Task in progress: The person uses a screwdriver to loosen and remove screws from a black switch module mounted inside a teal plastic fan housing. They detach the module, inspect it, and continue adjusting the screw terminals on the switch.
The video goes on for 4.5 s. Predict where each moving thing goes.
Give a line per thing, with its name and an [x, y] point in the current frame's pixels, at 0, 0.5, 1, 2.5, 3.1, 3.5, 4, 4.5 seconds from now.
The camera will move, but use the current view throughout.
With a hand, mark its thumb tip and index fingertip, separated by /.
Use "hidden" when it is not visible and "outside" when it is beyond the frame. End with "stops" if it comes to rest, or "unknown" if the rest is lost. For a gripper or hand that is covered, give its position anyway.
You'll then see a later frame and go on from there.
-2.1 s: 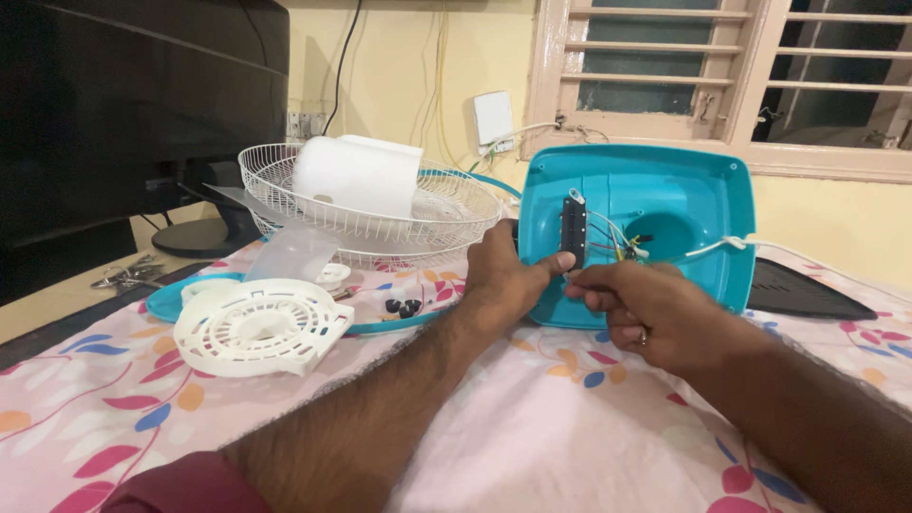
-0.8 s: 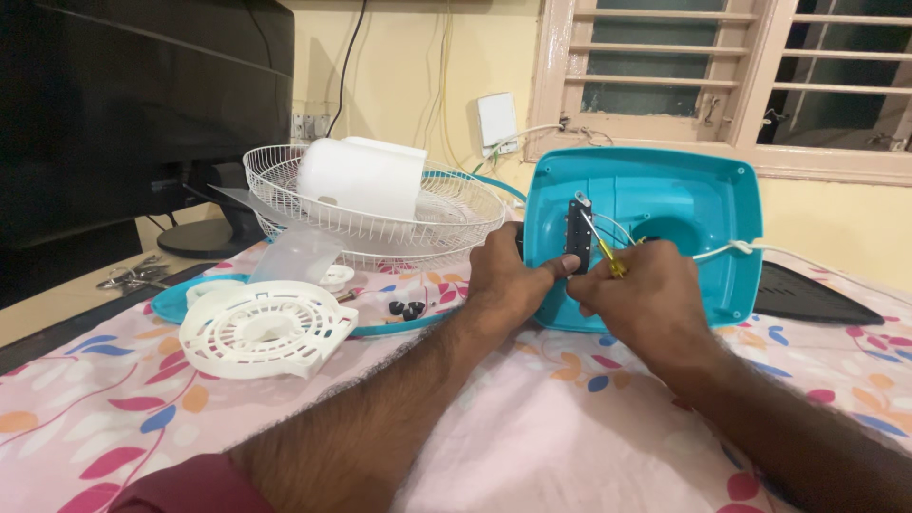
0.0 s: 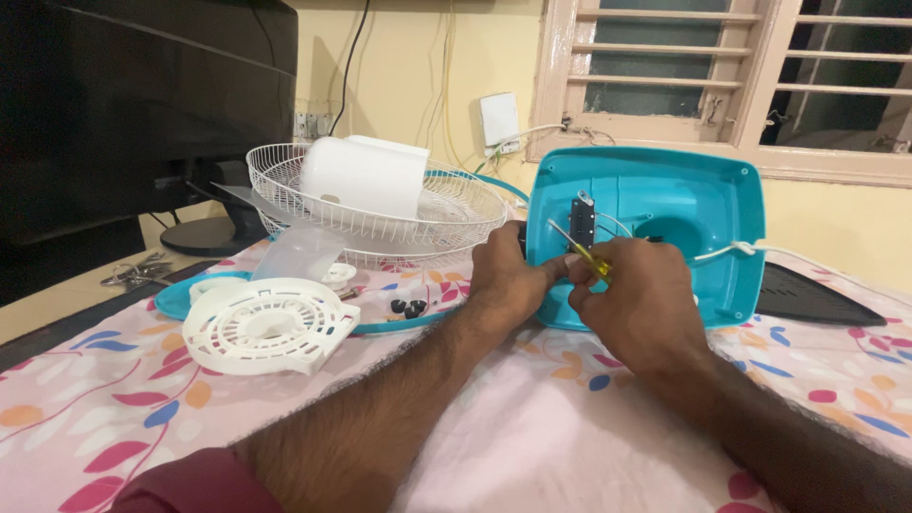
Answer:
yellow-handled screwdriver: [586, 255] [595, 254] [581, 258] [576, 284] [633, 245] [621, 249] [602, 254] [591, 266]
left hand: [573, 264]/[537, 245] [577, 263]/[538, 248] [575, 264]/[536, 248] [572, 259]/[534, 242] [561, 261]/[568, 258] [563, 256]/[569, 255] [435, 239]/[439, 235] [398, 298]/[397, 294]
right hand: [574, 289]/[577, 270] [575, 265]/[596, 282] [577, 287]/[583, 272] [560, 309]/[556, 305] [589, 257]/[579, 265] [581, 259]/[568, 282] [559, 280]/[562, 299] [550, 291]/[565, 319]

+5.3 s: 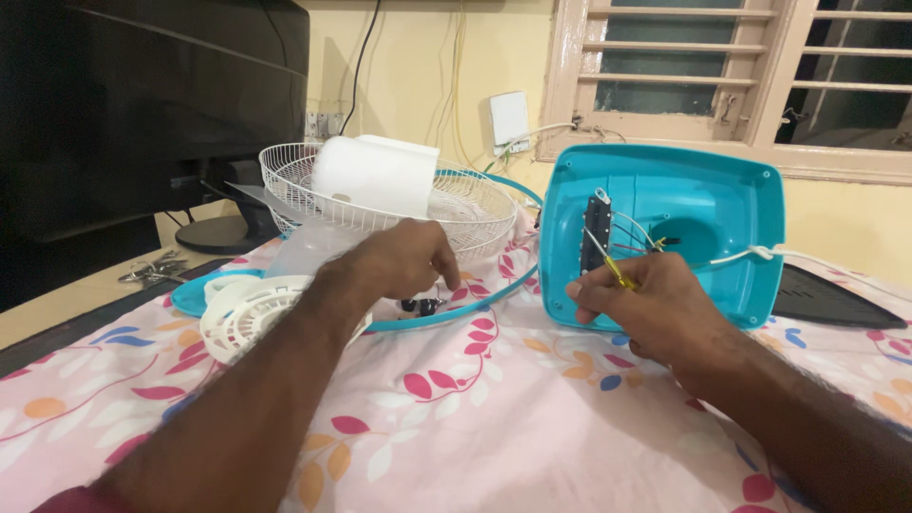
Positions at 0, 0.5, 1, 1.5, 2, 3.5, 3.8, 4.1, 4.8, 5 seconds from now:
teal plastic fan base housing: [663, 235] [663, 235] [663, 235] [663, 235] [663, 235] [638, 236] [641, 233] stops
left hand: [421, 285]/[453, 286] [411, 283]/[442, 292] [411, 281]/[429, 291] [417, 273]/[424, 276] [447, 279]/[440, 265] [534, 267]/[507, 248] [543, 255]/[503, 217] [528, 237]/[508, 207] [562, 238]/[557, 227] [572, 237]/[558, 228]
right hand: [569, 288]/[584, 318] [568, 290]/[584, 317] [575, 283]/[584, 305] [574, 285]/[583, 309] [579, 281]/[585, 298] [587, 298]/[592, 281] [576, 299]/[574, 279] [577, 286]/[579, 284] stops

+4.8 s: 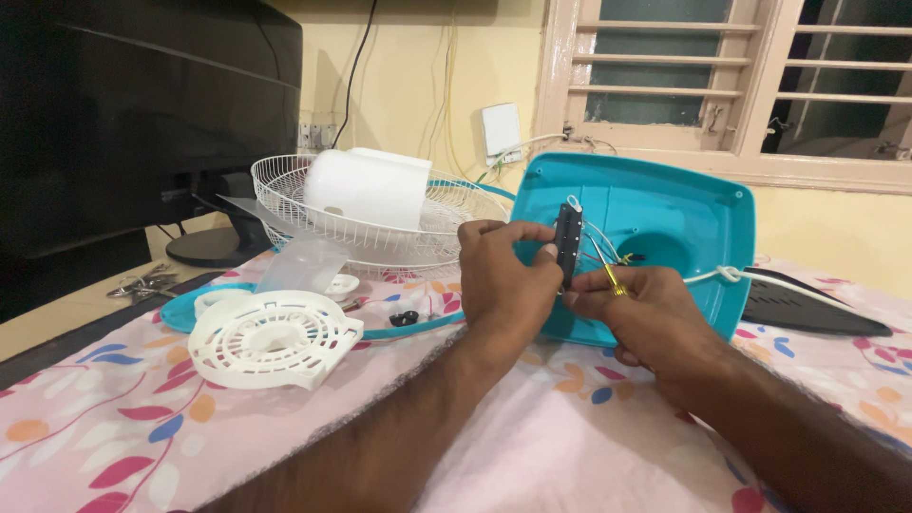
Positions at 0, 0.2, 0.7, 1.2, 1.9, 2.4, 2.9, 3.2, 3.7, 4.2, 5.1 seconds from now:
yellow-handled screwdriver: [610, 271] [611, 267] [645, 246] [633, 249] [647, 247] [705, 235] [737, 276] [713, 284] [719, 246] [688, 255] [687, 262]
black switch module with white buttons: [567, 242] [567, 240] [565, 249] [571, 251] [579, 272] [652, 253] [706, 252] [674, 263] [616, 274] [601, 283] [605, 263]
left hand: [551, 251]/[546, 241] [560, 251]/[547, 242] [551, 254]/[544, 247] [559, 246]/[547, 256] [537, 259]/[494, 231] [519, 267]/[497, 252] [523, 252]/[497, 216] [601, 244]/[583, 248] [584, 244]/[582, 270] [583, 231]/[570, 265] [572, 237]/[583, 270]
right hand: [567, 297]/[570, 297] [571, 299]/[571, 294] [600, 266]/[604, 265] [586, 269]/[594, 263] [607, 266]/[605, 260] [671, 256]/[647, 249] [728, 259]/[695, 246] [687, 277]/[675, 270] [652, 285]/[642, 251] [637, 244]/[642, 279] [673, 220]/[646, 255]

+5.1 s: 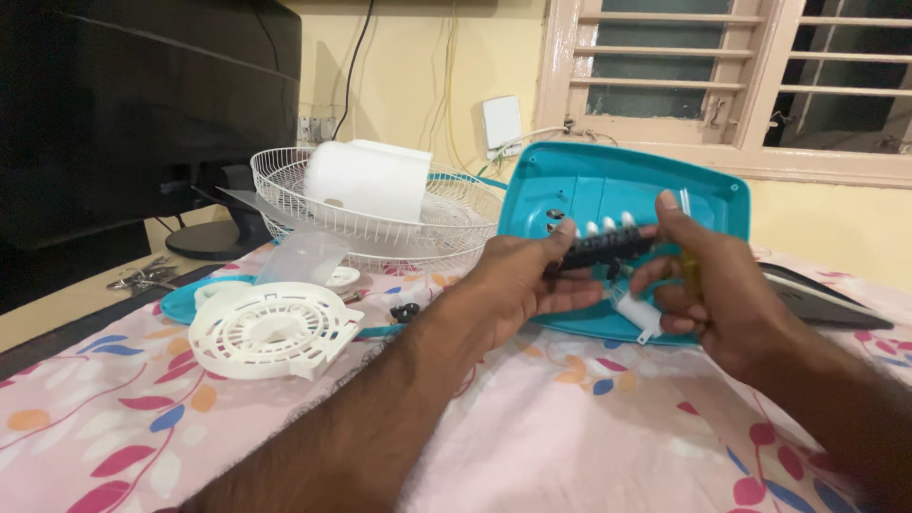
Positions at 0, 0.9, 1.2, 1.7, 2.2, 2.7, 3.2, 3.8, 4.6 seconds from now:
yellow-handled screwdriver: [688, 249] [728, 215] [723, 212] [726, 220] [721, 224] [731, 222] [739, 222] [702, 233] [707, 235]
left hand: [571, 225]/[582, 259] [563, 235]/[574, 261] [568, 213]/[580, 254] [592, 234]/[591, 267] [593, 235]/[589, 264] [587, 236]/[585, 266] [574, 221]/[579, 256] [586, 235]/[579, 233] [587, 258]/[584, 230]
right hand: [674, 207]/[646, 243] [657, 222]/[648, 217] [657, 228]/[652, 228] [666, 227]/[665, 227] [670, 229]/[664, 229] [660, 238]/[654, 234] [661, 239]/[663, 221] [619, 266]/[628, 227] [630, 267]/[634, 236]

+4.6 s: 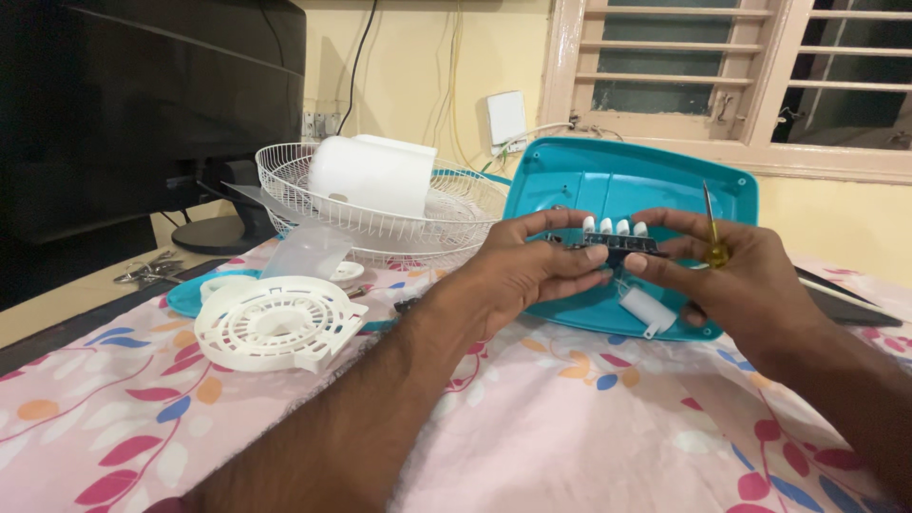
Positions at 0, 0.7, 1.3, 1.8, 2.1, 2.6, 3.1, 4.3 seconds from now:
yellow-handled screwdriver: [714, 234] [690, 243] [678, 250] [675, 249] [672, 250] [662, 253] [669, 252] [676, 246]
black switch module with white buttons: [617, 241] [596, 254] [595, 254] [599, 252] [601, 253] [598, 255] [615, 259] [617, 254]
left hand: [593, 257]/[590, 229] [577, 266]/[583, 230] [576, 265]/[586, 232] [586, 262]/[589, 232] [591, 263]/[588, 236] [588, 267]/[588, 238] [590, 260]/[599, 241] [585, 260]/[597, 239]
right hand: [636, 266]/[640, 235] [625, 274]/[624, 247] [614, 277]/[610, 244] [614, 276]/[612, 244] [612, 271]/[615, 237] [610, 270]/[612, 249] [605, 275]/[606, 246] [615, 265]/[613, 246]

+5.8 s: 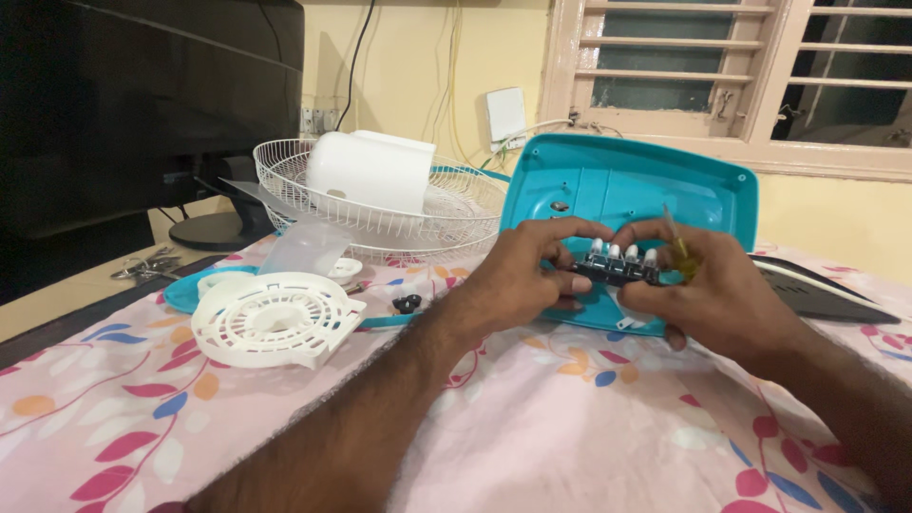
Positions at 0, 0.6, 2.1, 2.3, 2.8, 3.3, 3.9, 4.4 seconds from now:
yellow-handled screwdriver: [680, 247] [681, 243] [685, 248] [675, 252] [704, 224] [668, 245] [691, 227] [675, 239]
black switch module with white buttons: [617, 266] [614, 262] [597, 265] [594, 265] [588, 251] [590, 262] [594, 267] [594, 255]
left hand: [587, 290]/[613, 240] [582, 283]/[605, 237] [583, 297]/[596, 241] [583, 296]/[594, 247] [579, 276]/[582, 230] [578, 282]/[595, 234] [578, 286]/[598, 241] [583, 280]/[596, 222]
right hand: [613, 295]/[613, 258] [612, 297]/[643, 234] [617, 293]/[624, 257] [612, 288]/[620, 260] [649, 250]/[674, 232] [628, 261]/[622, 267] [638, 244]/[639, 233] [610, 292]/[619, 250]

